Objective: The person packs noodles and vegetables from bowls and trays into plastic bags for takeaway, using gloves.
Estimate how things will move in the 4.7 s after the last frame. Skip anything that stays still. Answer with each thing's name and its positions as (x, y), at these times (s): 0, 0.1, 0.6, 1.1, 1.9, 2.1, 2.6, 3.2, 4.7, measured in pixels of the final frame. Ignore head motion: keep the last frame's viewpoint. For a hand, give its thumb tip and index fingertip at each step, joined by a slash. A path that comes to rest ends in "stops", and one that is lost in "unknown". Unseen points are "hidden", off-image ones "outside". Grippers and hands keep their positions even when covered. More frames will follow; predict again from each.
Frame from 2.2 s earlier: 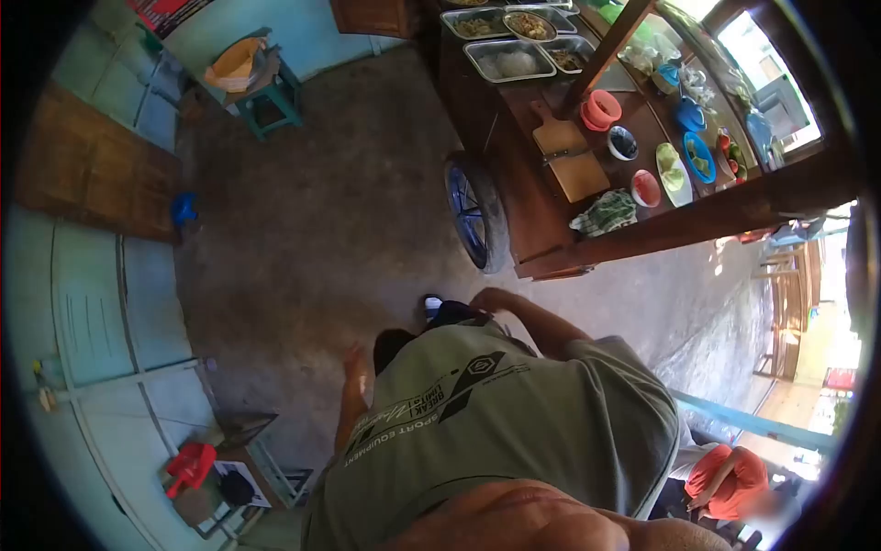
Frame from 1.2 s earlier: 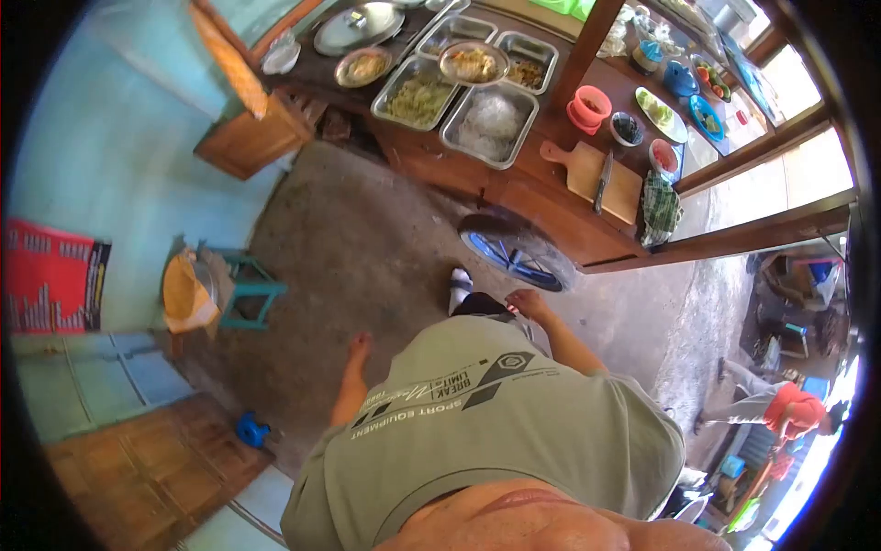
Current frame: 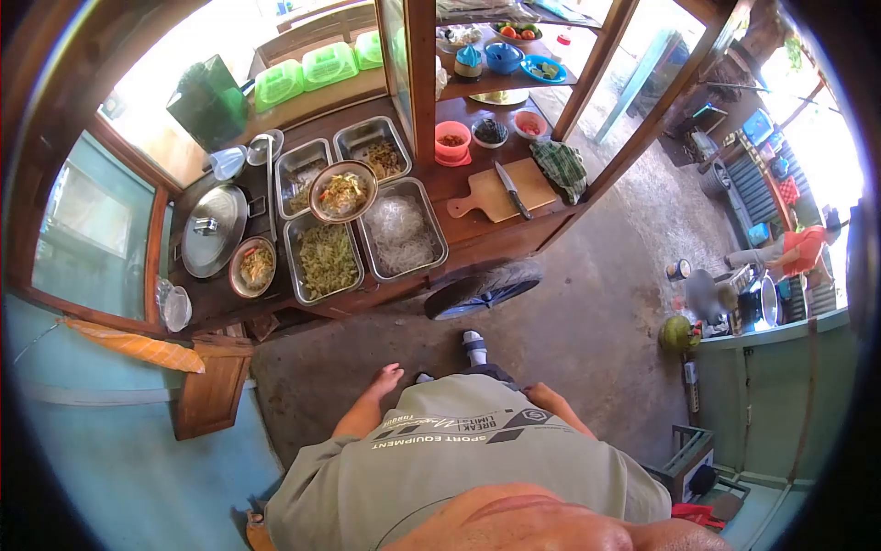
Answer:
left hand: (403, 370)/(398, 364) (410, 368)/(406, 361) (382, 389)/(382, 386) (409, 370)/(400, 366) (298, 297)/(302, 289) (301, 292)/(304, 282) (300, 289)/(302, 279) (292, 283)/(298, 277) (246, 288)/(247, 283)
right hand: (517, 396)/(517, 396) (517, 382)/(517, 387) (504, 282)/(502, 281) (440, 183)/(435, 179) (388, 194)/(394, 188) (390, 183)/(396, 179) (366, 187)/(364, 186) (371, 187)/(374, 184) (408, 203)/(410, 190)

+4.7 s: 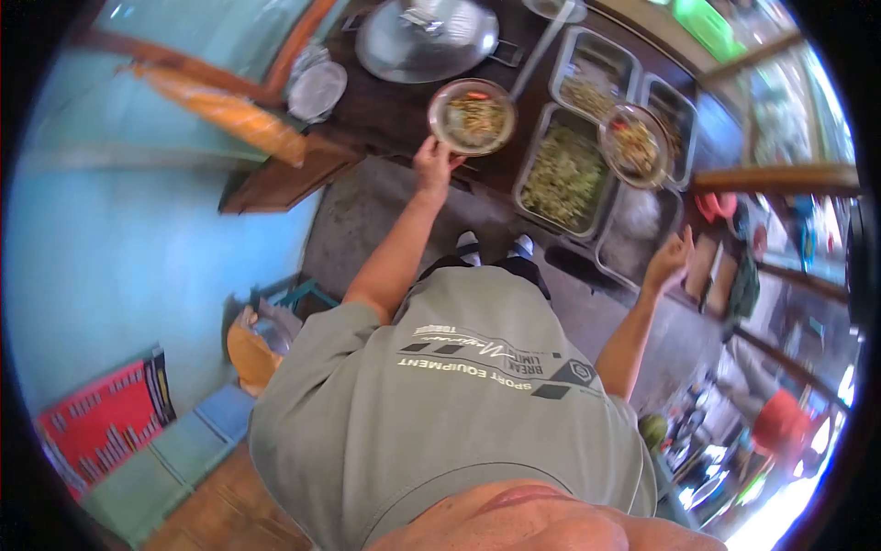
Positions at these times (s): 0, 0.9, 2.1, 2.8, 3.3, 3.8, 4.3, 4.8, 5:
left hand: (449, 140)/(451, 133) (297, 112)/(296, 104) (589, 262)/(602, 251) (748, 292)/(762, 291) unknown
right hand: (676, 236)/(686, 228) (319, 114)/(311, 106) (711, 326)/(722, 320) (825, 310)/(829, 311) (845, 262)/(849, 255) unknown

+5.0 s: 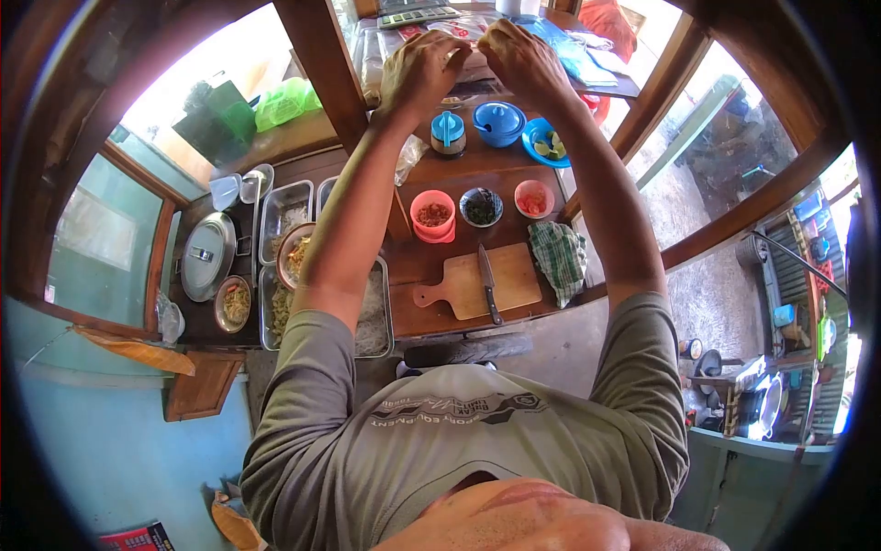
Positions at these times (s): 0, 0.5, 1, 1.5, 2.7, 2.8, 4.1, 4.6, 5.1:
clear plastic bag: hidden hidden hidden (491, 67) (472, 215) (458, 215) (442, 135) (454, 133) (462, 142)
left hand: (465, 55)/(465, 44) (472, 54)/(474, 40) (473, 52)/(468, 43) (476, 64)/(471, 44) (432, 184)/(432, 190) (406, 193)/(415, 193) (450, 50)/(447, 39) (447, 40)/(440, 33) (439, 37)/(438, 35)
right hand: (485, 51)/(486, 42) (486, 47)/(488, 38) (494, 59)/(487, 46) (515, 82)/(519, 72) (542, 204)/(532, 202) (525, 207)/(519, 203) (490, 61)/(491, 54) (480, 59)/(463, 45) (483, 47)/(464, 33)

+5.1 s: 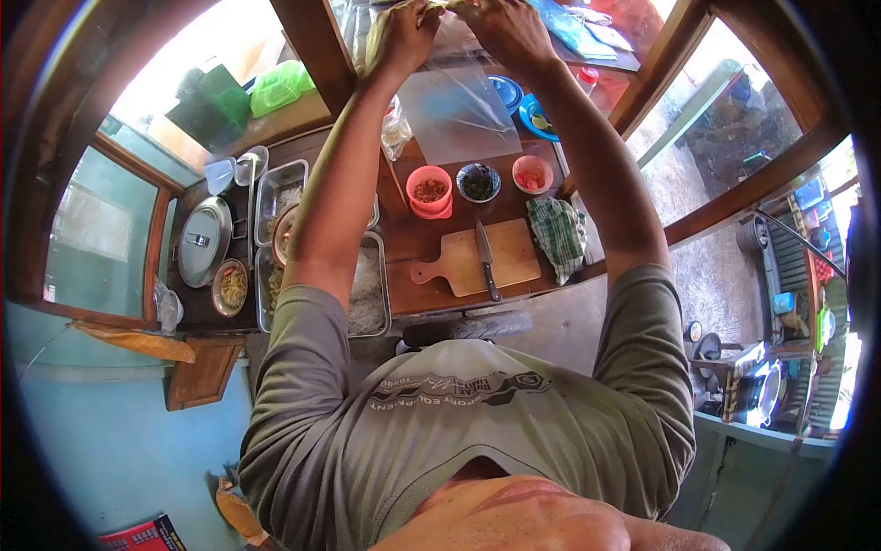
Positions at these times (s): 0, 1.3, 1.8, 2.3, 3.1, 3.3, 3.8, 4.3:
clear plastic bag: (457, 114) (483, 185) (412, 287) (508, 380) (329, 442) (289, 440) (242, 422) (228, 372)
clear plastic bag: hidden (528, 271) (456, 349) (519, 392) (354, 419) (307, 420) (230, 393) (217, 335)
left hand: (431, 9)/(431, 8) (501, 184)/(504, 173) (433, 236)/(419, 200) (526, 384)/(525, 375) (340, 415)/(346, 412) (283, 435)/(279, 428) (233, 393)/(236, 389) (215, 345)/(218, 344)
right hand: (477, 19)/(457, 5) (596, 248)/(594, 243) (496, 331)/(496, 316) (543, 375)/(550, 358) (376, 413)/(371, 413) (326, 405)/(329, 406) (226, 384)/(235, 388) (232, 305)/(242, 295)

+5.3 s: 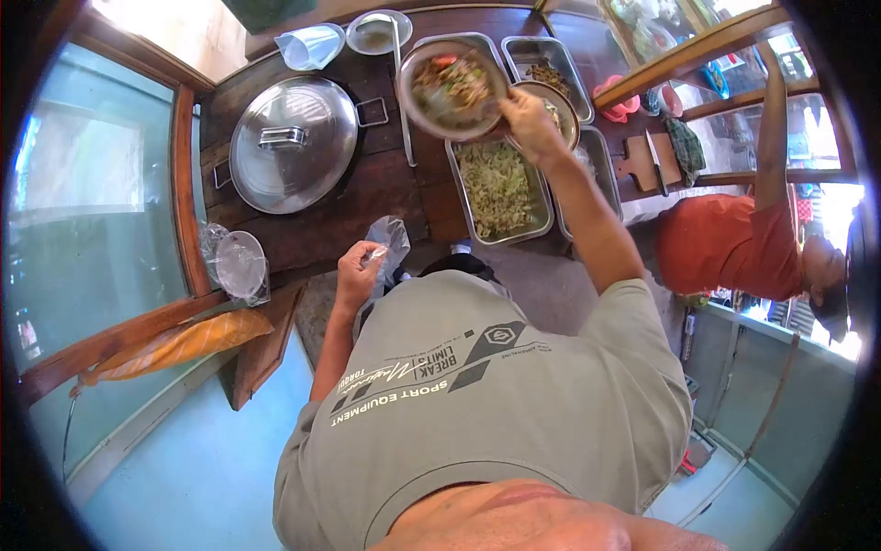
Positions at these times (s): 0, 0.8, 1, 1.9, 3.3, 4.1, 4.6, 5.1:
brown-rimmed bowl of noodles and vegetables: (452, 88) (557, 44) (623, 114) (627, 145) stops
brown-rimmed bowl of noodles and toppings: (553, 113) (553, 113) (553, 113) (553, 113) (665, 142) (663, 147) (671, 150) (671, 150)
clear plastic bag: (374, 282) (441, 248) (440, 243) (451, 251) (456, 243) (476, 224) (449, 243) (430, 281)
clear plastic bag: (388, 241) (454, 190) (457, 190) (478, 195) (481, 187) (499, 173) (469, 179) (387, 248)
left hand: (383, 255)/(381, 251) (437, 208)/(435, 207) (439, 204)/(438, 205) (461, 206)/(457, 210) (458, 199)/(454, 201) (468, 193)/(466, 189) (444, 203)/(443, 195) (400, 272)/(387, 244)
right hand: (497, 98)/(488, 93) (591, 56)/(583, 53) (650, 133)/(642, 125) (644, 165)/(639, 164) (674, 170)/(674, 167) (670, 171)/(669, 173) (518, 182)/(507, 180) (409, 241)/(407, 240)

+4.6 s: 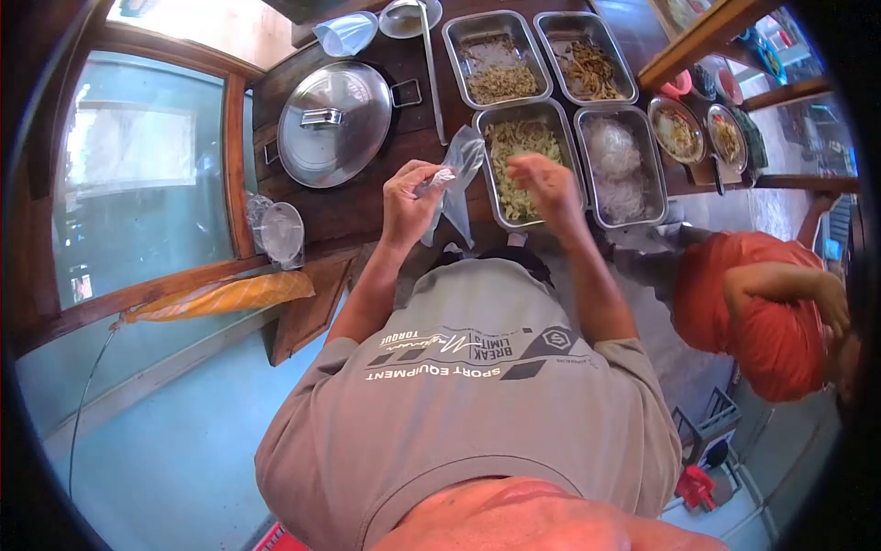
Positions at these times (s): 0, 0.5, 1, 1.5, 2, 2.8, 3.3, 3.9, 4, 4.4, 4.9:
clear plastic bag: (452, 220) (434, 258) (421, 287) (540, 260) (550, 272) (510, 262) (494, 227) (590, 226) (601, 225) (598, 257) (581, 254)
clear plastic bag: (463, 156) (391, 213) (439, 241) (546, 235) (570, 221) (550, 201) (534, 151) stops
left hand: (447, 181)/(447, 173) (397, 246)/(390, 219) (428, 226)/(422, 221) (522, 224)/(525, 205) (556, 213)/(561, 197) (544, 210)/(550, 193) (499, 186)/(503, 176) (574, 189)/(575, 176) (591, 196)/(592, 178) (611, 218)/(607, 212) (600, 215)/(592, 215)
right hand: (525, 160)/(519, 158) (411, 217)/(411, 215) (465, 254)/(463, 250) (564, 251)/(562, 244) (583, 225)/(583, 212) (552, 224)/(551, 218) (541, 173)/(543, 153) (612, 207)/(600, 209) (627, 208)/(613, 210) (635, 237)/(648, 209) (624, 225)/(618, 221)

